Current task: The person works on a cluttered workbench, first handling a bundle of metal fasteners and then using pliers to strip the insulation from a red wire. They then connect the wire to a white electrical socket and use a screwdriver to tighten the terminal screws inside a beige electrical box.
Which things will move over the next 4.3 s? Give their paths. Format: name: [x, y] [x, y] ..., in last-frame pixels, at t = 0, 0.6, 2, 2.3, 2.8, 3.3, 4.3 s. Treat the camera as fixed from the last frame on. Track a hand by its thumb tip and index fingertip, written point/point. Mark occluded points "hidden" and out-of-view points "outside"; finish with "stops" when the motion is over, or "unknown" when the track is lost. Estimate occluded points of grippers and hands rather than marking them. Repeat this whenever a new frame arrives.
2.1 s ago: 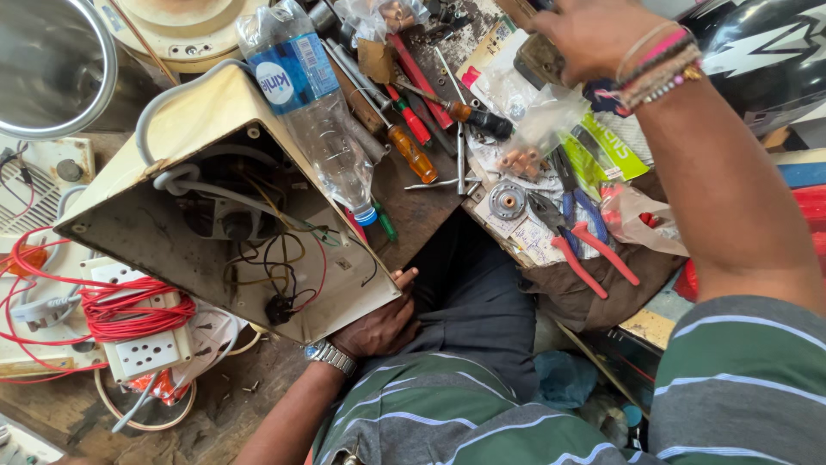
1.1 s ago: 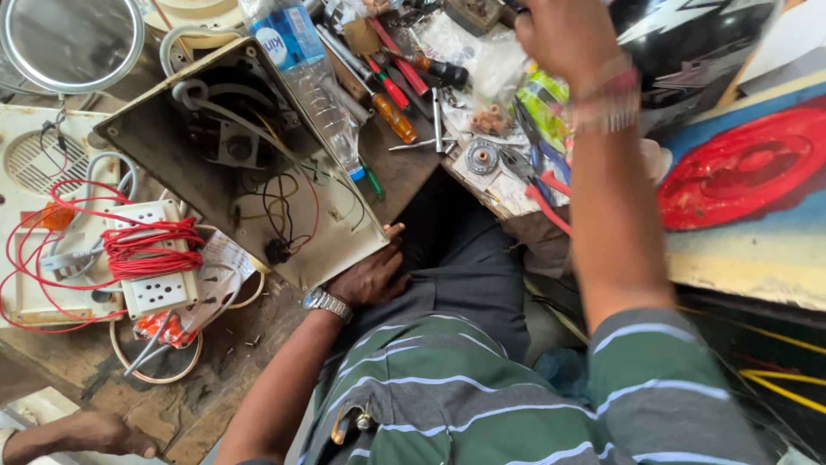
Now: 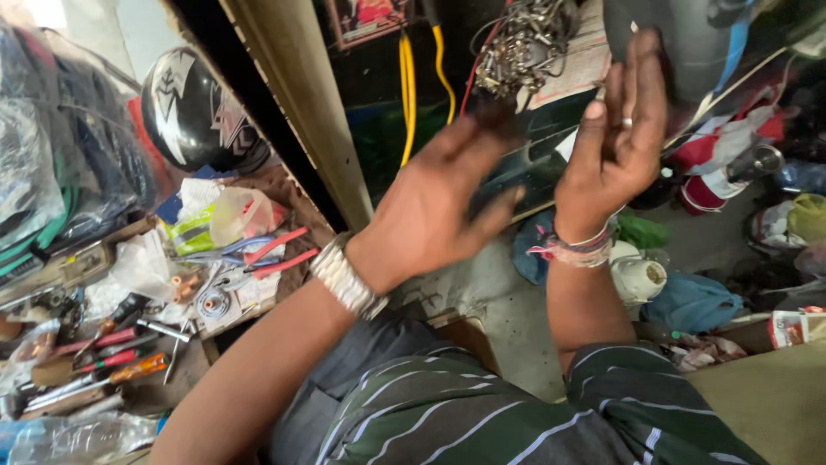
bundle of metal fasteners: [523, 52] [532, 36] [542, 61] [545, 66] [542, 64] [537, 61] [524, 53]
left hand: [509, 196]/[503, 140] [493, 132]/[491, 61] [515, 92]/[500, 40] [470, 31]/[488, 64] [458, 49]/[473, 56] [496, 113]/[495, 103] [519, 150]/[500, 112]
right hand: [601, 102]/[642, 61] [527, 105]/[590, 31] [584, 56]/[534, 53] [602, 61]/[541, 61] [594, 55]/[533, 55] [590, 58]/[533, 55] [578, 49]/[524, 38]

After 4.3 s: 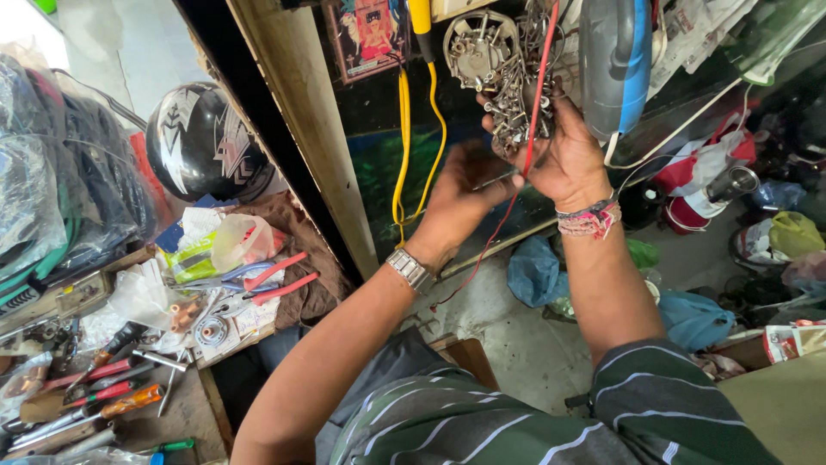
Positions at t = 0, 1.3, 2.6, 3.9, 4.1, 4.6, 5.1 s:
bundle of metal fasteners: [512, 90] [492, 100] [487, 104] [496, 98] [498, 102] [479, 101] [474, 99]
round grey and blue appliance: [614, 65] [614, 65] [614, 65] [649, 45] [648, 44] [614, 52] [594, 56]
left hand: [513, 182]/[492, 146] [428, 168]/[427, 146] [486, 206]/[439, 119] [455, 128]/[460, 99] [446, 130]/[465, 107] [434, 117]/[459, 120] [436, 118]/[469, 132]
right hand: [561, 86]/[511, 78] [533, 115]/[508, 97] [541, 115]/[504, 98] [609, 113]/[628, 96] [615, 109]/[635, 99] [574, 126]/[576, 110] [540, 128]/[540, 110]

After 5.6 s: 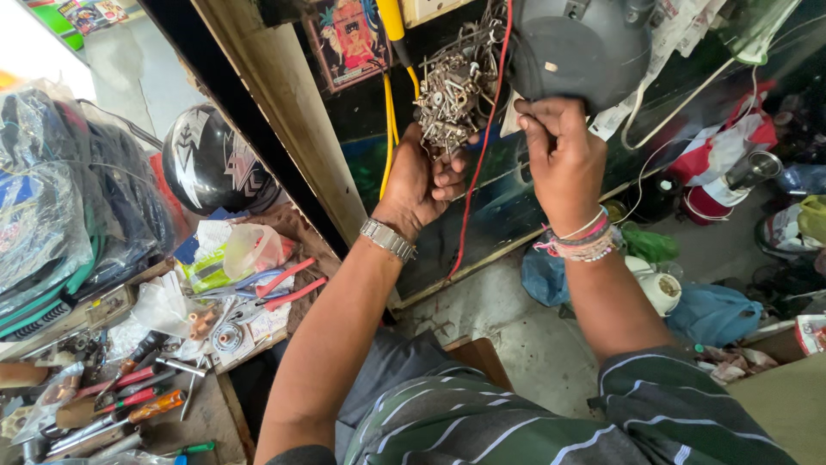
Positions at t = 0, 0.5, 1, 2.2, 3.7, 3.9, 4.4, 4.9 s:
bundle of metal fasteners: [453, 97] [454, 95] [459, 98] [468, 103] [473, 105] stops
left hand: [426, 119]/[471, 138] [427, 118]/[469, 138] [429, 127]/[462, 131] [438, 139]/[465, 133] [442, 138]/[459, 124] [444, 139]/[452, 118] [441, 135]/[438, 103] [446, 133]/[438, 104]
right hand: [527, 115]/[536, 110] [512, 122]/[514, 106] [507, 128]/[505, 104] [481, 147]/[477, 130] [543, 110]/[540, 105] [542, 113]/[539, 107] [552, 111]/[549, 106] [544, 120]/[547, 112]

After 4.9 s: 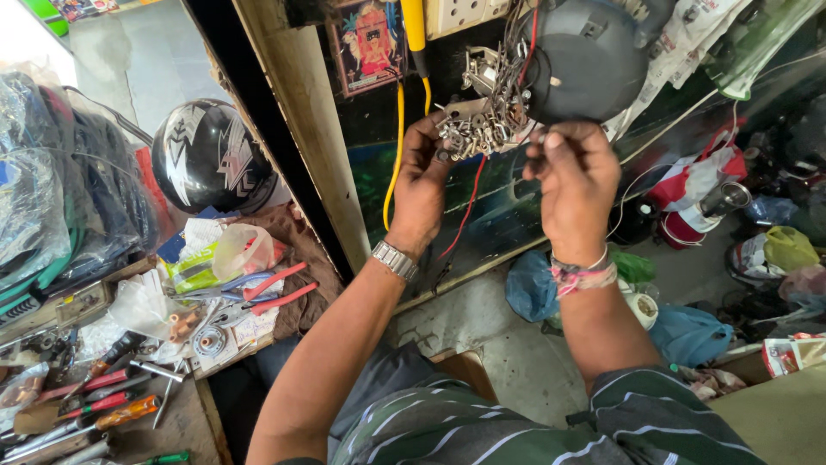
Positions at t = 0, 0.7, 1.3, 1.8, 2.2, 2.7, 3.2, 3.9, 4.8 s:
small metal screw: hidden hidden hidden [430, 243] [262, 403] outside outside outside outside
left hand: [452, 145]/[445, 116] [453, 150]/[446, 121] [454, 151]/[449, 121] [434, 251]/[440, 241] [258, 415]/[264, 398] outside outside outside outside
right hand: [551, 138]/[554, 131] [501, 143]/[499, 123] [515, 126]/[526, 123] [430, 246]/[431, 240] [261, 398]/[258, 392] outside outside outside outside

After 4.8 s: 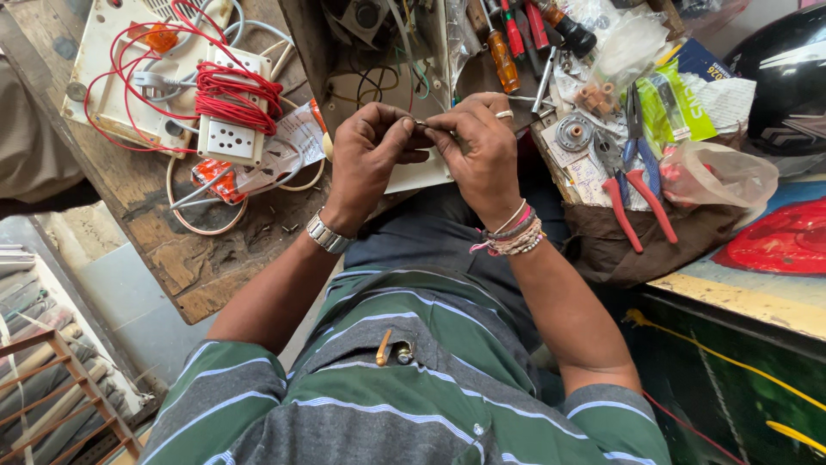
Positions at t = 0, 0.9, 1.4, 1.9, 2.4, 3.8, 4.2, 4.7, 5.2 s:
red-handled pliers: [623, 182] [623, 182] [623, 182] [622, 180] [563, 214] [460, 196] [454, 198] [454, 189] [451, 202]
left hand: [405, 122]/[411, 124] [417, 134]/[422, 129] [415, 132]/[419, 137] [414, 130]/[419, 138] [423, 133]/[428, 134] [422, 131]/[426, 133] [425, 133]/[426, 132] [418, 132]/[427, 125] [433, 130]/[441, 110]
right hand: [429, 131]/[434, 120] [439, 139]/[436, 128] [540, 171]/[579, 139] [625, 231]/[637, 223] [525, 271]/[536, 255] [452, 250]/[446, 216] [446, 244]/[447, 222] [444, 225]/[442, 235] [455, 243]/[435, 241]

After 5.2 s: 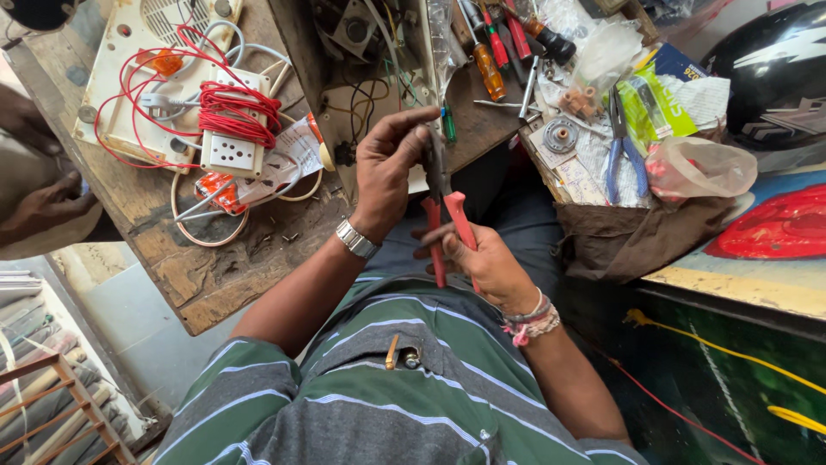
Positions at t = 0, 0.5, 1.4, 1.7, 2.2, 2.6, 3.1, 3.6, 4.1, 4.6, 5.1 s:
red-handled pliers: [443, 200] [461, 212] [452, 192] [455, 193] [599, 190] [640, 150] [630, 155] stops
beige electrical box with wires: [364, 78] [364, 78] [364, 78] [364, 78] [364, 78] [364, 78] [364, 78] [370, 97] [372, 105] [386, 99] [429, 67]
left hand: [423, 133]/[430, 114] [440, 121]/[450, 108] [433, 120]/[444, 104] [436, 121]/[446, 107] [418, 134]/[416, 126] [415, 178]/[407, 176] [352, 141]/[322, 113] [310, 125]/[309, 106] [309, 98]/[324, 88] [318, 79]/[333, 74] [331, 15]/[362, 25]
right hand: [449, 240]/[430, 241] [506, 250]/[439, 239] [490, 233]/[451, 243] [489, 231]/[442, 242] [571, 225]/[595, 209] [602, 186]/[620, 160] [453, 154]/[450, 144] [438, 173]/[436, 166] [420, 178]/[419, 170] [424, 165]/[421, 149] [526, 60]/[512, 25]

